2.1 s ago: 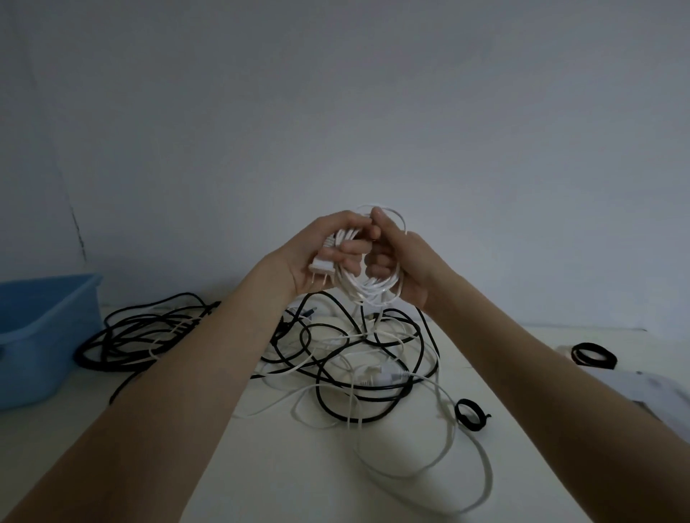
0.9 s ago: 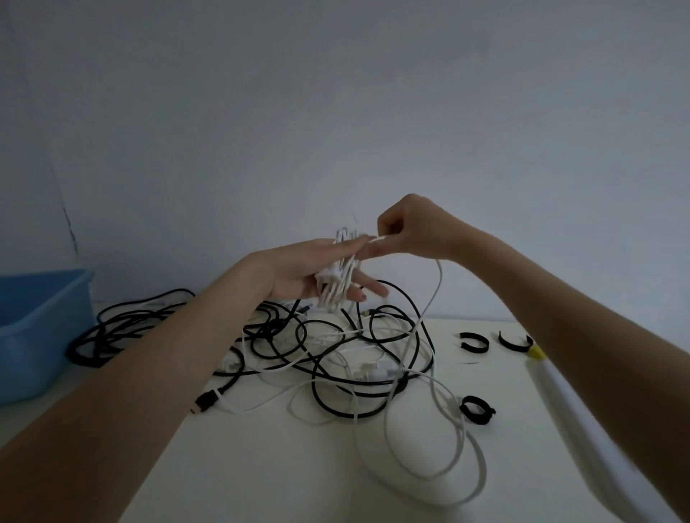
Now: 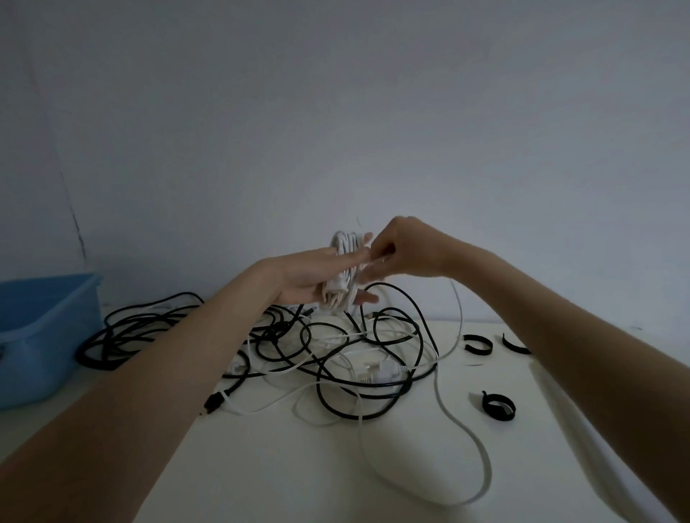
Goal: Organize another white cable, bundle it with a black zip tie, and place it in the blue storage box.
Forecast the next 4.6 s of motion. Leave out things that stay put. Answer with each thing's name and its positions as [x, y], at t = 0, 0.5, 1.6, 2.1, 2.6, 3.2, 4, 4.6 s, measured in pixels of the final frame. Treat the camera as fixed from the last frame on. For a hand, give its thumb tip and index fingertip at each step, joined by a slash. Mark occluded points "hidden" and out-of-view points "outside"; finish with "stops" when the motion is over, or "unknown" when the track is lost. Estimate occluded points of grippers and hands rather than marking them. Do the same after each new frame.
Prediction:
white power cable with plug: [344, 270] [368, 218] [400, 266] [471, 283] [539, 322] [491, 315] [448, 314] [485, 317]
black strap tie: [479, 344] [479, 344] [479, 344] [479, 344] [479, 344] [479, 344] [486, 294] [488, 276]
left hand: [374, 252]/[383, 262] [368, 165]/[396, 161] [399, 243]/[406, 250] [465, 254]/[458, 263] [536, 274]/[539, 290] [492, 284]/[491, 298] [450, 285]/[446, 295] [493, 276]/[489, 289]
right hand: [355, 279]/[378, 278] [380, 243]/[389, 271] [414, 202]/[380, 233] [469, 225]/[481, 256] [524, 261]/[527, 293] [524, 281]/[504, 316] [491, 283]/[490, 288] [489, 274]/[499, 277]

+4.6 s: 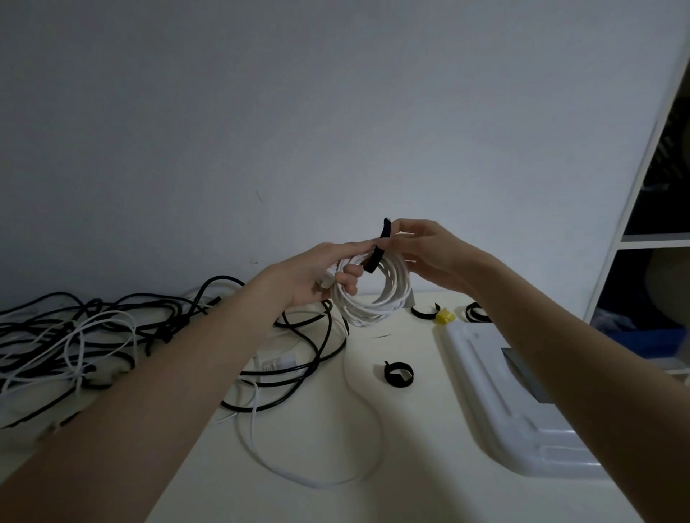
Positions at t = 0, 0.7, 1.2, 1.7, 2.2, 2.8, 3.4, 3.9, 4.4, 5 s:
white power cable with plug: [373, 289] [349, 298] [347, 298] [350, 291] [345, 302] [346, 294] [329, 272] [319, 284] [317, 287] [314, 277]
black strap tie: [378, 247] [368, 248] [359, 238] [363, 240] [376, 274] [365, 263] [320, 233] [317, 242] [315, 242] [314, 231]
left hand: [379, 247]/[375, 260] [364, 268]/[360, 268] [365, 258]/[363, 275] [363, 259]/[352, 270] [376, 281]/[371, 269] [373, 261]/[364, 252] [324, 221]/[321, 234] [320, 226]/[313, 249] [313, 236]/[323, 242] [307, 231]/[312, 243]
right hand: [377, 245]/[385, 248] [362, 246]/[366, 248] [355, 242]/[361, 242] [360, 243]/[363, 245] [365, 273]/[359, 275] [362, 247]/[343, 262] [322, 252]/[323, 222] [322, 252]/[324, 253] [321, 247]/[329, 255] [330, 257]/[312, 250]

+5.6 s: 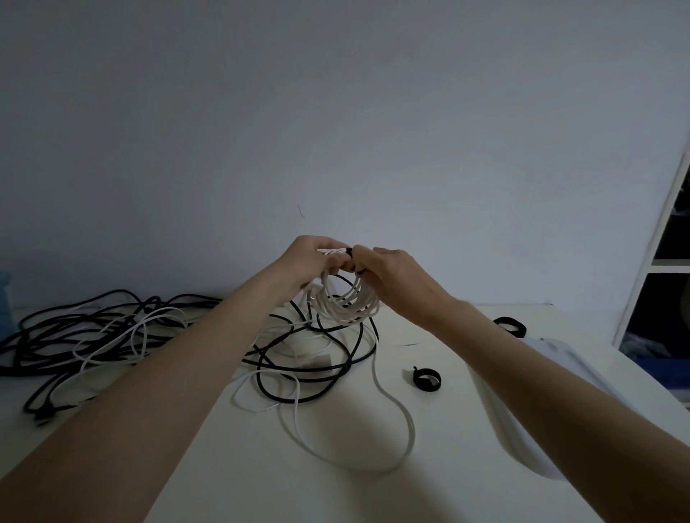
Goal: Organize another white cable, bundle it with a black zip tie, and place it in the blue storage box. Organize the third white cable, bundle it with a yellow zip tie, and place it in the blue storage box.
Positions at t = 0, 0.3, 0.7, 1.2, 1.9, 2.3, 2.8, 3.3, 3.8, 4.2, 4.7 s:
white power cable with plug: [347, 293] [353, 294] [355, 304] [365, 310] [316, 285] [118, 285] outside hidden hidden hidden hidden
black strap tie: [349, 254] [355, 253] [369, 266] [378, 275] [313, 248] [103, 245] outside hidden hidden hidden hidden
left hand: [345, 255]/[352, 251] [349, 253]/[355, 253] [365, 266]/[369, 271] [374, 284]/[376, 278] [312, 252]/[313, 253] [105, 248]/[113, 250] outside outside [110, 264]/[132, 265] [267, 371]/[266, 367] [286, 375]/[291, 374]
right hand: [362, 267]/[353, 268] [365, 268]/[359, 272] [377, 250]/[382, 254] [382, 266]/[386, 261] [321, 246]/[316, 270] [116, 253]/[116, 257] outside outside [128, 287]/[138, 292] [292, 354]/[300, 353] [311, 364]/[316, 360]

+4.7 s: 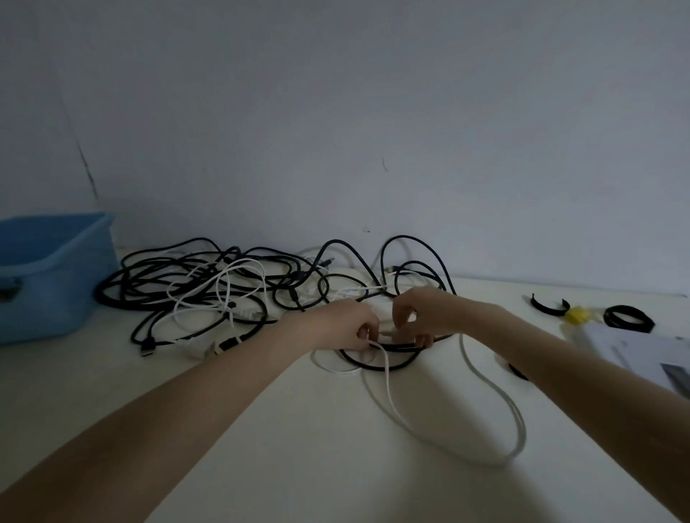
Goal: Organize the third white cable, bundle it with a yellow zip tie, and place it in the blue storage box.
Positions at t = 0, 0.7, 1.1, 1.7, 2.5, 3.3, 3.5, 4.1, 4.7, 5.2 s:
white cable with socket end: [387, 372] [362, 292] [362, 273] [370, 276] [364, 208] [376, 197] [415, 193] [428, 171] [399, 276] [403, 296]
left hand: [366, 340]/[371, 340] [345, 223]/[357, 227] [352, 241]/[360, 225] [374, 215]/[364, 240] [410, 61]/[404, 97] [410, 132]/[408, 164] outside/[470, 7] [420, 66]/[450, 41] [366, 164]/[384, 172] [383, 212]/[384, 223]
right hand: [394, 333]/[400, 329] [541, 101]/[539, 94] [471, 152]/[487, 145] [505, 134]/[532, 121] [435, 155]/[432, 132] [522, 75]/[500, 71] [419, 153]/[397, 150] outside [433, 221]/[422, 207] [421, 188]/[423, 186]

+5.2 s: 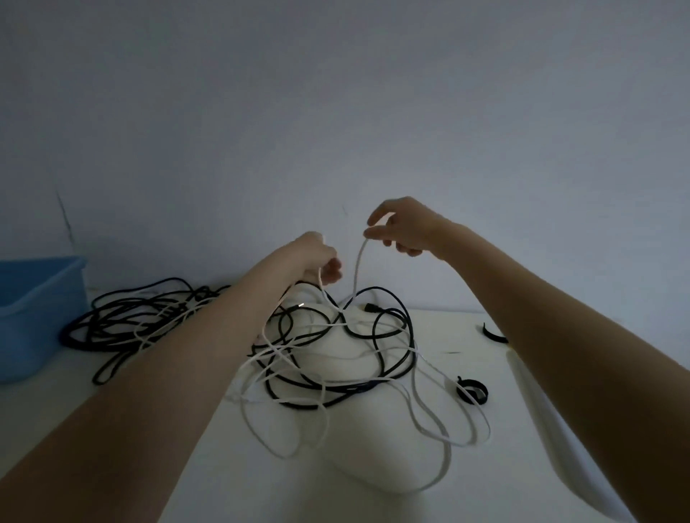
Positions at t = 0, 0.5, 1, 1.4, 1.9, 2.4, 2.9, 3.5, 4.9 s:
white cable with socket end: [345, 329] [315, 368] [339, 374] [321, 380] [337, 360] [332, 384] [331, 386] [314, 372] [322, 377]
left hand: [335, 253]/[336, 263] [350, 247]/[365, 244] [343, 224]/[365, 228] [309, 220]/[328, 219] [366, 288]/[390, 304] [344, 287]/[366, 299] [337, 280]/[349, 286] [284, 248]/[272, 247] [317, 235]/[330, 246]
right hand: [362, 233]/[366, 231] [377, 228]/[369, 224] [360, 256]/[355, 259] [307, 294]/[311, 313] [389, 292]/[404, 296] [350, 259]/[347, 266] [333, 259]/[330, 270] [320, 289]/[335, 309] [326, 284]/[331, 300]

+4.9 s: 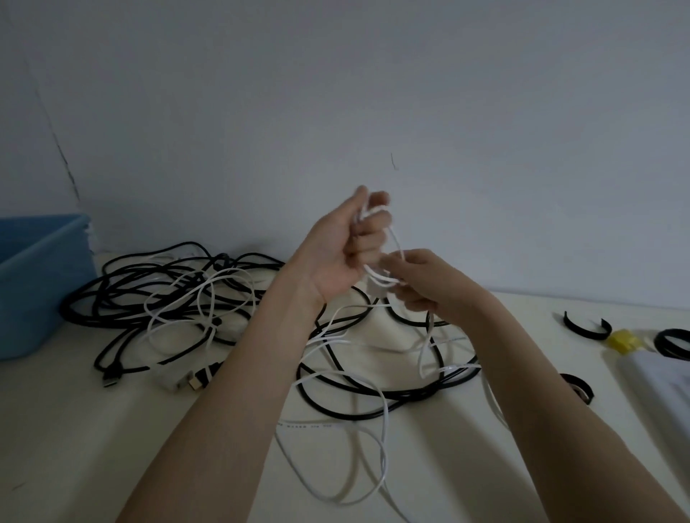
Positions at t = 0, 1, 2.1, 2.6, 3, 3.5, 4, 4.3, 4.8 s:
white cable with socket end: [372, 381] [369, 382] [368, 378] [330, 258] [353, 272] [356, 279] [385, 296] [371, 280] [375, 286]
left hand: [368, 191]/[389, 207] [375, 221]/[383, 235] [380, 229]/[408, 244] [305, 197]/[292, 202] [343, 203]/[346, 219] [351, 207]/[347, 229] [393, 216]/[381, 245] [372, 206]/[367, 228] [378, 226]/[374, 241]
right hand: [376, 258]/[383, 279] [387, 246]/[366, 235] [373, 237]/[374, 233] [389, 254]/[379, 283] [362, 287]/[398, 304] [400, 249]/[388, 277] [406, 218]/[402, 267] [397, 245]/[376, 273] [406, 259]/[419, 256]

